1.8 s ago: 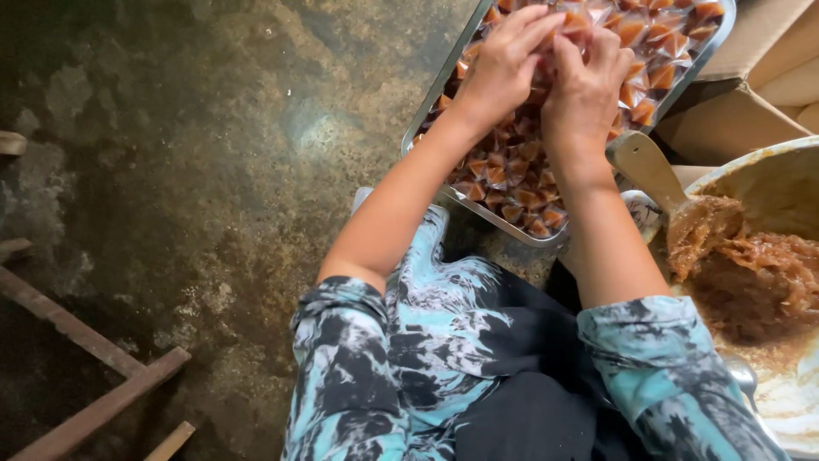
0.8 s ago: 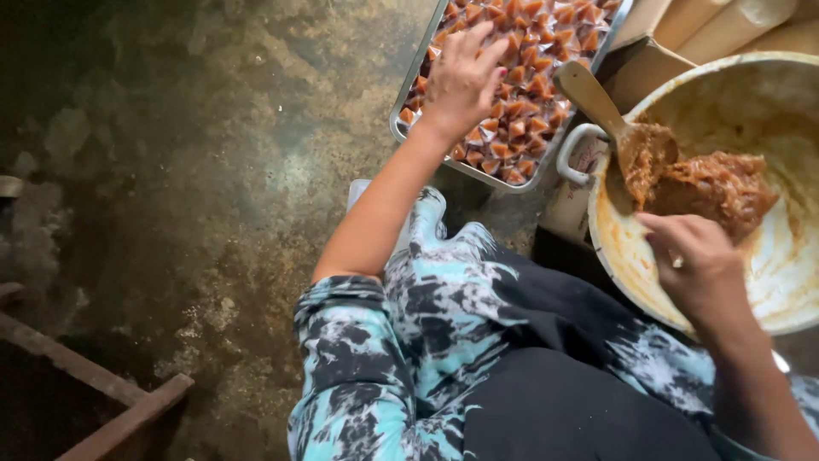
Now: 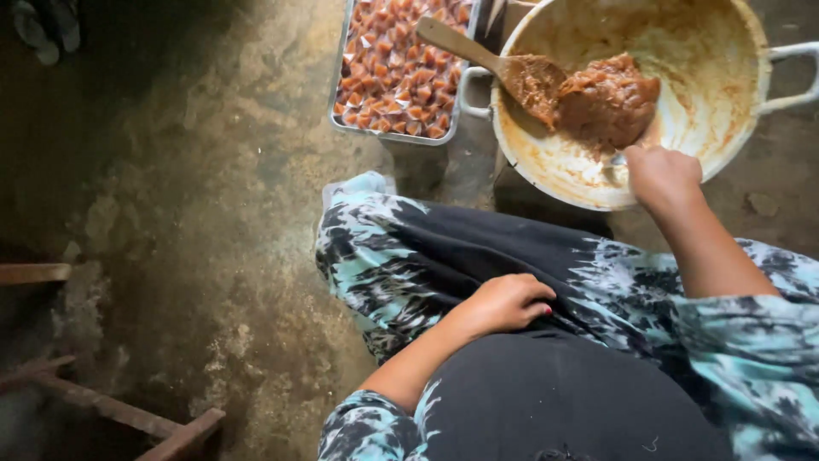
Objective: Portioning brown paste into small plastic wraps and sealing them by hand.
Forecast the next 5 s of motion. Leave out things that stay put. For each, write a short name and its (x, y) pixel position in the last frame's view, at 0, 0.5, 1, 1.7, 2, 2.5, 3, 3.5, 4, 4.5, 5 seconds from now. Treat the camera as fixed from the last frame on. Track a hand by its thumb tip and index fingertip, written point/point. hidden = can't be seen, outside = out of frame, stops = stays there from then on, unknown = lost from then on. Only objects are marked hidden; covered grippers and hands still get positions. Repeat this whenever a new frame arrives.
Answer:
small metal spoon: (617, 159) (594, 125) (583, 110) (583, 127) (588, 126) (588, 133) (594, 131) (570, 146) (569, 141) (591, 131) (628, 150)
left hand: (549, 303)/(555, 293) (547, 190)/(549, 197) (562, 189)/(561, 199) (565, 187)/(563, 195) (565, 187)/(562, 196) (565, 188)/(562, 198) (564, 188)/(560, 198) (564, 186)/(557, 200) (566, 189)/(560, 195) (544, 272)/(541, 267) (536, 294)/(533, 291)
right hand: (649, 163)/(639, 163) (621, 134)/(617, 135) (603, 117)/(606, 126) (606, 129)/(598, 132) (618, 132)/(602, 132) (622, 137)/(606, 132) (618, 136)/(610, 137) (603, 147)/(580, 137) (592, 156)/(583, 157) (623, 158)/(608, 140) (652, 180)/(643, 162)

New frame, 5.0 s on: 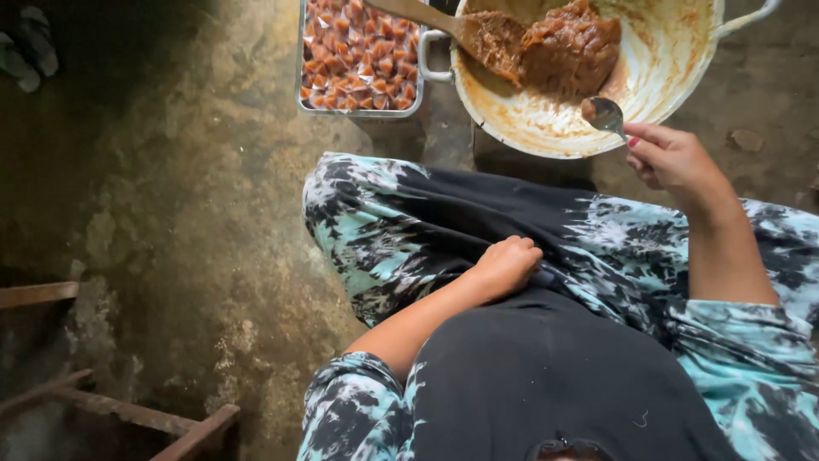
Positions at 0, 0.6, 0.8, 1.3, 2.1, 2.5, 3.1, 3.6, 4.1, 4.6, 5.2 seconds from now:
small metal spoon: (604, 115) (609, 117) (598, 129) (577, 133) (589, 143) (585, 143) (593, 99) (584, 110) stops
small clear plastic wrap: hidden (541, 174) (536, 152) (557, 147) (563, 138) (557, 140) (536, 145) (554, 159) (562, 165) (571, 167) (580, 155)
left hand: (533, 268)/(530, 266) (533, 157)/(536, 146) (542, 149)/(544, 126) (561, 147)/(541, 103) (562, 147)/(546, 108) (554, 150)/(538, 113) (526, 160)/(509, 122) (537, 171)/(527, 125) (542, 155)/(536, 121) (548, 158)/(541, 123) (571, 172)/(569, 126)
right hand: (632, 144)/(623, 128) (623, 162)/(621, 136) (612, 172)/(609, 144) (595, 169)/(600, 136) (598, 173)/(605, 144) (598, 172)/(603, 144) (618, 118)/(613, 114) (576, 154)/(563, 138) (594, 168)/(566, 153) (597, 163)/(576, 145) (603, 161)/(588, 129)

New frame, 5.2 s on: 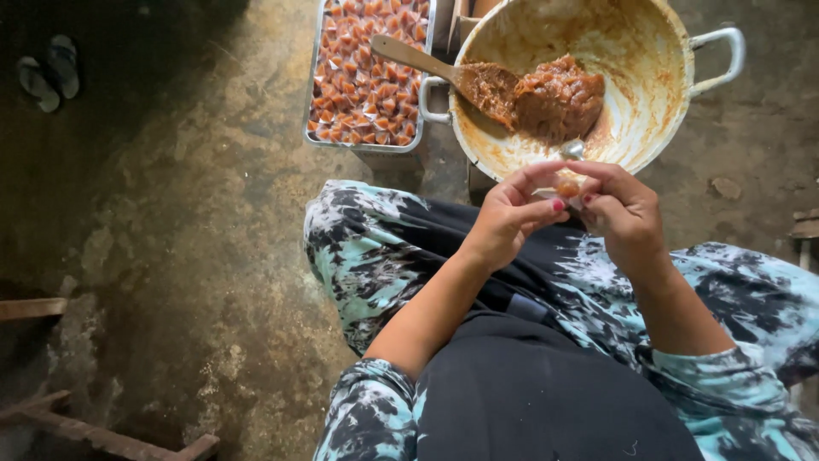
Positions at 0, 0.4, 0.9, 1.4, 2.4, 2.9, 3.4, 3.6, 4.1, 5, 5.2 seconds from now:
small clear plastic wrap: (567, 190) (563, 188) (588, 211) (599, 235) (571, 229) (570, 219) (577, 191) (578, 188) (584, 192) stops
left hand: (559, 205)/(557, 163) (561, 201)/(570, 174) (575, 226)/(586, 194) (576, 235)/(587, 209) (555, 214)/(566, 207) (559, 196)/(565, 196) (557, 181)/(564, 170) (561, 182)/(566, 169) (567, 192)/(569, 175) (578, 196)/(578, 171) (567, 203)/(569, 176)
right hand: (588, 196)/(573, 166) (584, 209)/(593, 204) (611, 214)/(626, 200) (614, 242)/(567, 176) (589, 213)/(584, 218) (582, 200)/(578, 206) (579, 201)/(584, 176) (583, 194)/(587, 173) (596, 199)/(598, 188) (618, 188)/(599, 174) (608, 190)/(602, 184)

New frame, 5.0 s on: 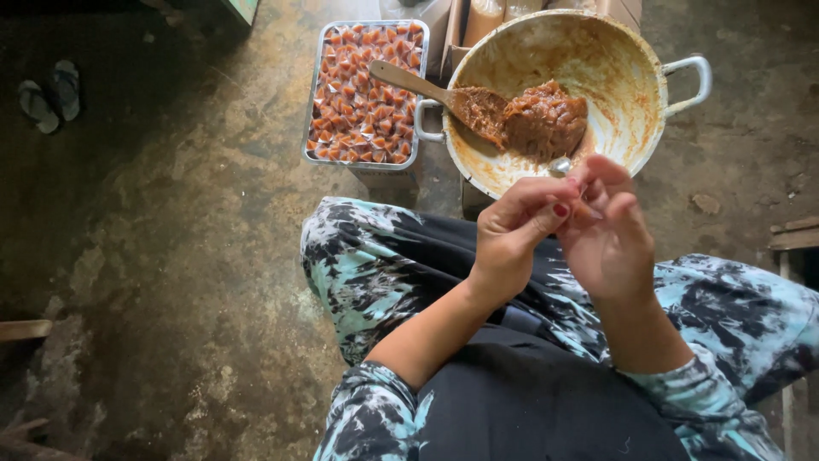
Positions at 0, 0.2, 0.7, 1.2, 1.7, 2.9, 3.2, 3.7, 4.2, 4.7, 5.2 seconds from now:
small metal spoon: (561, 166) (561, 166) (561, 166) (561, 166) (561, 166) (561, 166) (561, 166) (565, 161) (550, 157) (546, 160) (542, 157)
small clear plastic wrap: (576, 200) (571, 201) (579, 209) (564, 210) (572, 208) (436, 148) hidden hidden hidden hidden hidden
left hand: (565, 202)/(564, 179) (555, 208)/(556, 184) (574, 221)/(571, 201) (538, 201)/(549, 194) (565, 218)/(563, 197) (428, 150)/(423, 142) (379, 111)/(363, 106) (518, 324)/(518, 304) (505, 309)/(512, 303) (491, 244)/(496, 219) (474, 299)/(507, 286)
right hand: (601, 195)/(584, 183) (593, 197)/(587, 192) (593, 214)/(588, 212) (589, 203)/(582, 200) (584, 208)/(578, 203) (568, 184)/(573, 167) (580, 205)/(579, 190) (592, 174)/(586, 172) (569, 164)/(569, 169) (570, 174)/(566, 171) (574, 173)/(556, 159)

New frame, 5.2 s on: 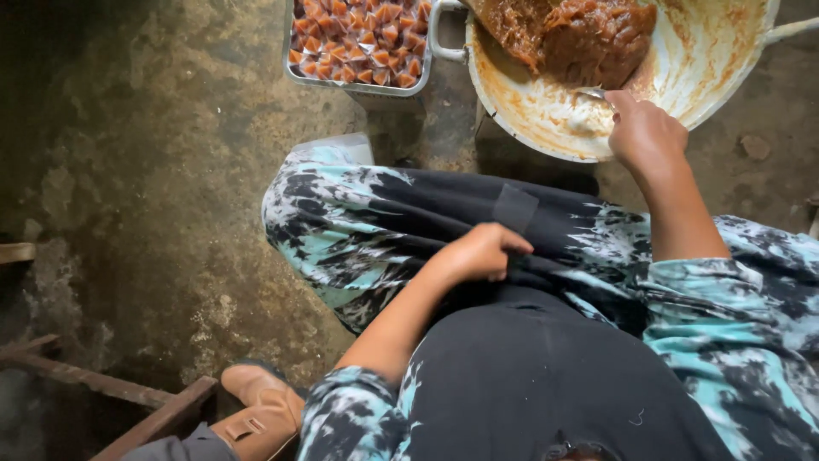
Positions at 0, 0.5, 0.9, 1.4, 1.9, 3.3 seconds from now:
small metal spoon: (591, 92) (593, 72) (574, 59) (567, 73) (563, 76) (566, 88)
small clear plastic wrap: hidden (486, 247) hidden hidden hidden (535, 186)
left hand: (489, 261)/(527, 246) (465, 249)/(493, 238) (536, 159)/(529, 173) (537, 156)/(535, 172) (539, 156)/(540, 176) (539, 154)/(540, 183)
right hand: (629, 117)/(608, 94) (623, 106)/(612, 79) (588, 76)/(583, 66) (589, 92)/(577, 77) (587, 92)/(573, 77) (597, 100)/(585, 85)

